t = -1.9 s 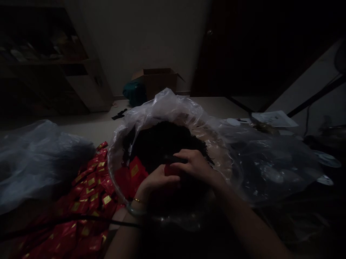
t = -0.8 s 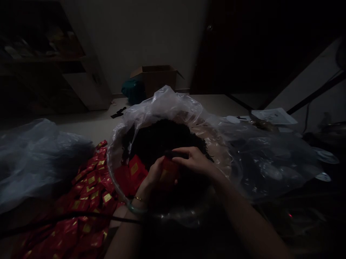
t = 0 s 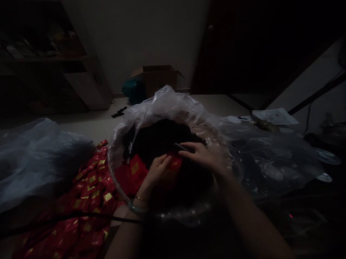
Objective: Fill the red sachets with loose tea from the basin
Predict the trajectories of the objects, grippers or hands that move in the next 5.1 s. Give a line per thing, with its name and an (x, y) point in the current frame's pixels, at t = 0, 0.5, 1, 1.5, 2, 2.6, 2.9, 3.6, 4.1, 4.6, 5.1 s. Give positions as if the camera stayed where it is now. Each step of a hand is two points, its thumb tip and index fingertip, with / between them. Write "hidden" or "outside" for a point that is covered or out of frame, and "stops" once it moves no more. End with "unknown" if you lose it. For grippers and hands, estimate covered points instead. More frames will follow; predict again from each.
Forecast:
red sachet with gold label: (171, 170) (169, 170) (181, 166) hidden hidden hidden hidden hidden hidden hidden hidden
black handheld heat sealer: (189, 152) (192, 158) (199, 162) (209, 170) stops
red sachet with gold label: (136, 169) (136, 169) (136, 169) (138, 168) (138, 171) (139, 169) (138, 170) (167, 159) (173, 163) (170, 162) (170, 165)
left hand: (174, 157)/(176, 159) (168, 154)/(169, 156) (155, 150)/(160, 150) (141, 163)/(139, 164) (144, 170)/(143, 167) (144, 166)/(140, 163) (141, 166)/(140, 168) (167, 166)/(168, 167) (168, 162)/(170, 154) (166, 163)/(170, 157) (165, 160)/(169, 156)
right hand: (180, 153)/(177, 147) (180, 155)/(177, 152) (183, 147)/(183, 152) (170, 162)/(161, 148) (165, 165)/(161, 164) (164, 161)/(162, 161) (166, 162)/(162, 162) (168, 153)/(168, 143) (171, 155)/(171, 138) (173, 153)/(170, 142) (172, 158)/(171, 163)

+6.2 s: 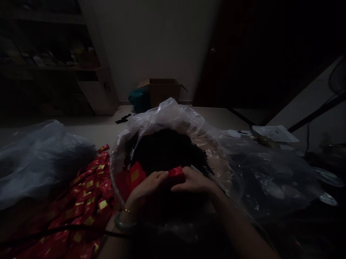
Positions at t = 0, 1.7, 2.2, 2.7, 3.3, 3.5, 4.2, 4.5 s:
red sachet with gold label: (172, 177) hidden hidden (154, 177) (161, 174) stops
right hand: (171, 185)/(169, 184) (163, 177)/(166, 151) (165, 178)/(161, 164) (172, 173)/(165, 164) (177, 166)/(169, 157) (176, 166)/(167, 149) (170, 167)/(166, 155) (166, 172)/(165, 169)

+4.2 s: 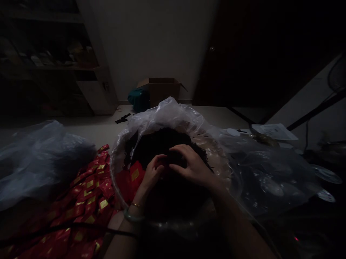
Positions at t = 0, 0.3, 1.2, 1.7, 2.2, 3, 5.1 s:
red sachet with gold label: (163, 174) (163, 173) (161, 175) (173, 169) (176, 166) (170, 177) hidden
left hand: (165, 164)/(166, 157) (155, 159)/(165, 156) (156, 152)/(168, 158) (169, 165)/(169, 168) (176, 176)/(169, 173) (167, 163)/(174, 167) unknown
right hand: (170, 166)/(166, 154) (166, 171)/(165, 168) (166, 171)/(163, 163) (179, 152)/(178, 154) (179, 148)/(179, 155) (175, 169)/(170, 166) (174, 163)/(170, 155)

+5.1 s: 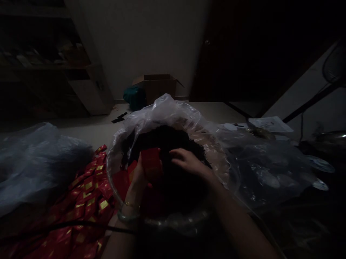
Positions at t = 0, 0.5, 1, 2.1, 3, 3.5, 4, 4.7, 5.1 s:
red sachet with gold label: hidden hidden (161, 169) (164, 170) (165, 171) (166, 174) (164, 174) (167, 173) (170, 172)
right hand: (171, 161)/(167, 153) (173, 188)/(160, 172) (177, 163)/(173, 157) (178, 152)/(177, 144) (175, 161)/(171, 149) (174, 167)/(175, 168) (170, 177)/(170, 171) (168, 176)/(173, 173) (168, 172)/(172, 168)

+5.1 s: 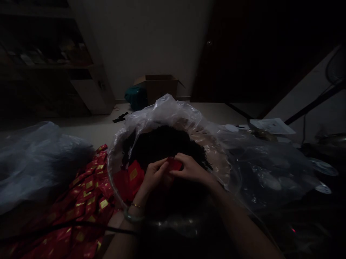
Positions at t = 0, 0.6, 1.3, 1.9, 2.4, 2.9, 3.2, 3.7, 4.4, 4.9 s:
black handheld heat sealer: hidden hidden hidden hidden (205, 170) (184, 164) (179, 167) (181, 160) stops
red sachet with gold label: (170, 172) (168, 177) (171, 183) (168, 181) (163, 175) (169, 178) stops
left hand: (168, 163)/(171, 160) (167, 164)/(166, 161) (170, 166)/(167, 167) (174, 167)/(173, 169) (169, 162)/(170, 162) (178, 173)/(177, 173) (181, 175)/(179, 176) (164, 158)/(173, 167) stops
right hand: (169, 172)/(173, 168) (170, 165)/(169, 163) (170, 164)/(169, 166) (174, 160)/(173, 158) (197, 175)/(197, 166) (179, 174)/(176, 158) (175, 172)/(171, 164) (176, 163)/(172, 156) stops

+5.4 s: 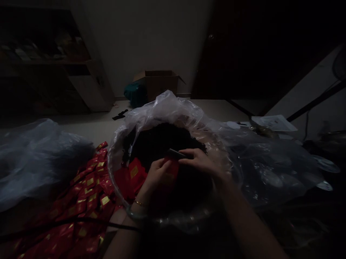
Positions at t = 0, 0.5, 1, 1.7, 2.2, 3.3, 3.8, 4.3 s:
black handheld heat sealer: (185, 157) (203, 168) stops
red sachet with gold label: (170, 173) (169, 175) (186, 172) hidden hidden hidden hidden hidden
red sachet with gold label: (135, 172) (135, 172) (135, 172) (138, 171) (142, 174) (164, 168) stops
left hand: (174, 161)/(174, 161) (169, 158)/(170, 163) (165, 160)/(168, 162) (140, 167)/(139, 170) (148, 177)/(145, 176) (162, 167)/(164, 164) (166, 163)/(168, 167) (164, 162)/(170, 160)
right hand: (179, 161)/(175, 154) (172, 161)/(170, 158) (183, 154)/(186, 157) (163, 168)/(159, 164) (160, 177)/(155, 174) (167, 162)/(162, 155) (171, 157)/(165, 147) (169, 163)/(170, 169)

